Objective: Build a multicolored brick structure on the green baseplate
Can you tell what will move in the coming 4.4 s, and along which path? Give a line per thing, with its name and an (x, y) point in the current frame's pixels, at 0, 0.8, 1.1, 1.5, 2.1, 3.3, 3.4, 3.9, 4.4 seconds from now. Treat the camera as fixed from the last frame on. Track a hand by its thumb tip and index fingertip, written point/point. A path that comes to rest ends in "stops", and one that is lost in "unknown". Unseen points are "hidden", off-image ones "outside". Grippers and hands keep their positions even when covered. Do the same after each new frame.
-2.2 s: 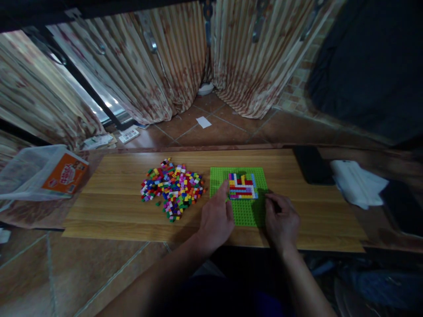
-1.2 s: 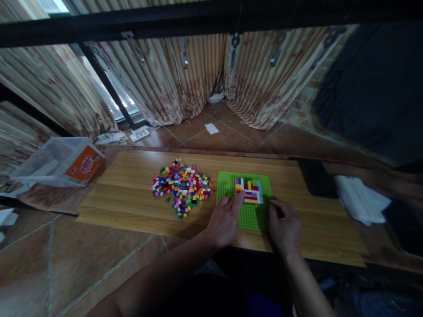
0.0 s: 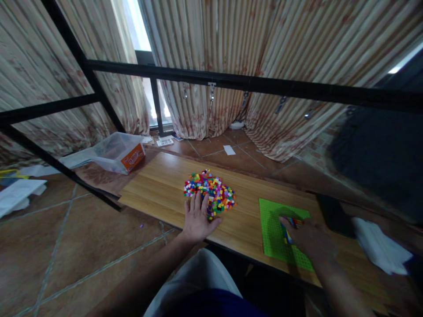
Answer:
green baseplate with multicolored brick structure: (287, 232) (261, 219) (270, 215) (270, 215) (270, 215) (270, 215) (270, 215) (268, 215) (273, 215)
small purple brick: hidden hidden hidden hidden hidden (226, 175) (235, 180) (298, 233) (279, 219)
left hand: (219, 220)/(208, 196) (209, 207)/(200, 188) (207, 204)/(198, 188) (205, 204)/(198, 187) (199, 166)/(199, 164) (216, 171)/(217, 171) (219, 177)/(221, 174) (271, 237)/(266, 202) (265, 231)/(279, 204)
right hand: (282, 217)/(293, 218) (261, 215)/(271, 206) (229, 191)/(231, 189) (225, 190)/(225, 191) (229, 183)/(227, 184) (228, 176)/(225, 177) (236, 182)/(234, 182) (296, 233)/(293, 230) (282, 221)/(277, 219)

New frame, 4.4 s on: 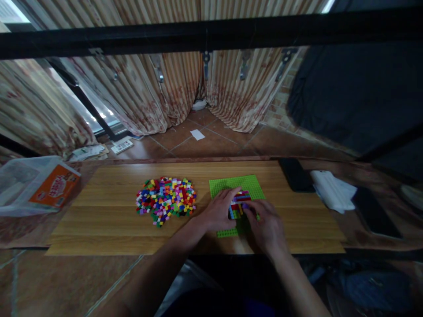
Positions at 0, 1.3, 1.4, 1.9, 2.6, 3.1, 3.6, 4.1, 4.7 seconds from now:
handful of pink, purple and red bricks: hidden hidden hidden hidden hidden hidden hidden (171, 193) (179, 205)
left hand: (235, 221)/(242, 189) (232, 221)/(244, 191) (231, 221)/(244, 191) (231, 224)/(240, 194) (160, 226)/(157, 211) (175, 198)/(172, 190) (172, 192)/(176, 193) (172, 194)/(172, 189) (171, 203)/(180, 197)
right hand: (247, 207)/(244, 204) (245, 203)/(256, 193) (243, 202)/(254, 193) (244, 204)/(251, 195) (231, 217)/(246, 198) (231, 214)/(245, 197) (234, 214)/(243, 198) (223, 216)/(228, 201) (182, 211)/(182, 200)

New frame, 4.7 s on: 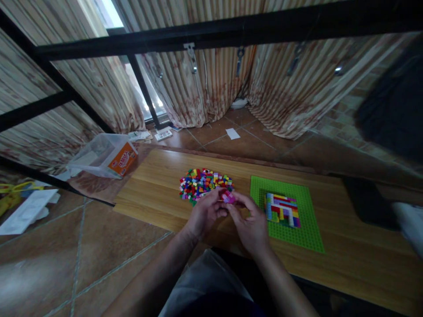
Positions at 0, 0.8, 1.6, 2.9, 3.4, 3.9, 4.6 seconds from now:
handful of pink, purple and red bricks: (228, 198) (226, 210) (212, 196) stops
small pink brick: hidden (233, 209) (244, 212) (301, 231) (291, 218) (286, 214) (295, 224)
left hand: (222, 194)/(227, 191) (227, 200)/(231, 204) (211, 184)/(216, 188) (216, 188)/(214, 191) stops
right hand: (230, 205)/(230, 194) (233, 214)/(233, 201) (245, 216)/(244, 211) (302, 234)/(301, 225) (291, 224)/(286, 213) (288, 222)/(283, 210) (293, 224)/(293, 219)

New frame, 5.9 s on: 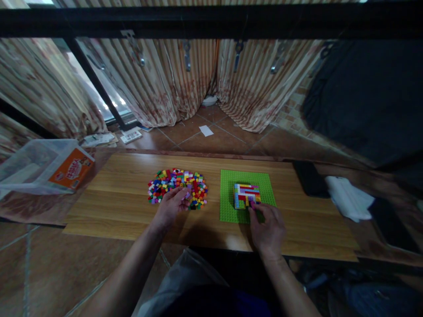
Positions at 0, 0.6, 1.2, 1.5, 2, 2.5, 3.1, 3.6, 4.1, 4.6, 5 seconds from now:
handful of pink, purple and red bricks: (187, 195) (186, 199) (188, 197) (188, 197) (187, 196) (192, 202) (200, 216) (208, 218) (215, 220) (197, 210) (197, 210)
small lilac brick: hidden hidden hidden hidden hidden hidden (208, 210) (218, 221) (237, 220) (263, 207) (250, 200)
left hand: (191, 189)/(191, 192) (190, 192)/(190, 194) (190, 192)/(189, 194) (190, 192)/(190, 194) (191, 192)/(191, 194) (189, 192)/(196, 196) (208, 209)/(207, 207) (220, 220)/(217, 224) (221, 213)/(217, 214) (204, 201)/(200, 200) (204, 201)/(200, 201)
right hand: (253, 208)/(253, 206) (251, 208)/(253, 202) (253, 209)/(254, 201) (253, 209)/(251, 205) (251, 212)/(247, 205) (238, 214)/(234, 203) (207, 214)/(204, 210) (216, 226)/(213, 223) (237, 224)/(236, 215) (266, 211)/(262, 204) (256, 205)/(250, 199)

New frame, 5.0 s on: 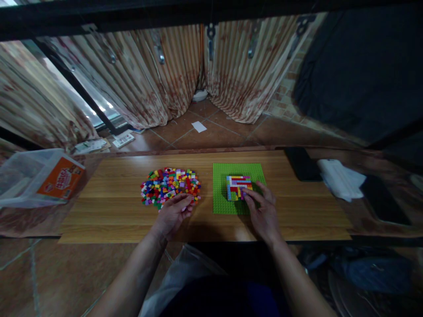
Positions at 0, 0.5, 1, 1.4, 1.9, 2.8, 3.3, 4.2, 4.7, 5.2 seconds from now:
handful of pink, purple and red bricks: (189, 207) (189, 207) (183, 204) (179, 202) (187, 208) (206, 221) (220, 236) (220, 238) (225, 235) (225, 233)
small pale pink brick: hidden hidden hidden hidden hidden hidden hidden hidden (248, 212) (245, 198)
right hand: (248, 196)/(243, 191) (248, 196)/(243, 192) (248, 195)/(244, 189) (249, 189)/(251, 183) (245, 190)/(247, 183) (222, 233)/(222, 216) (226, 241)/(221, 236) (229, 243)/(223, 239) (249, 215)/(246, 211) (249, 200)/(247, 198)

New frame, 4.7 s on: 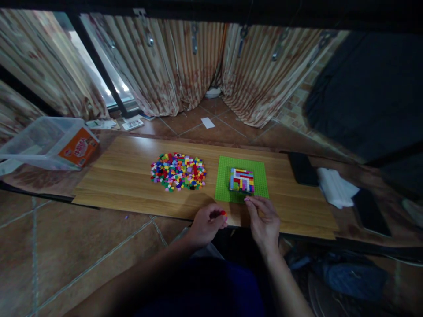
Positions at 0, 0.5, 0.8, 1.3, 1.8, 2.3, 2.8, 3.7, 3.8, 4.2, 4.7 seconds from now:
handful of pink, purple and red bricks: (223, 216) (223, 215) (223, 215) (223, 215) (226, 215) (222, 204) stops
small pale pink brick: (247, 200) (246, 189) (246, 188) (248, 187) (248, 186) hidden hidden hidden hidden hidden hidden
small orange brick: hidden hidden hidden hidden hidden hidden (224, 202) (241, 186) (240, 182) stops
left hand: (229, 217)/(225, 217) (228, 218)/(225, 219) (228, 218)/(225, 219) (228, 218)/(225, 219) (230, 217)/(225, 217) (226, 206)/(223, 201) (224, 205)/(225, 202) stops
right hand: (248, 202)/(245, 199) (249, 190)/(247, 189) (248, 190)/(245, 189) (247, 189)/(249, 190) (246, 188)/(247, 188) (241, 200)/(237, 197) (226, 204)/(221, 202) (242, 188)/(239, 186) (243, 184)/(239, 182) (240, 182)/(237, 182) (240, 182)/(237, 184)

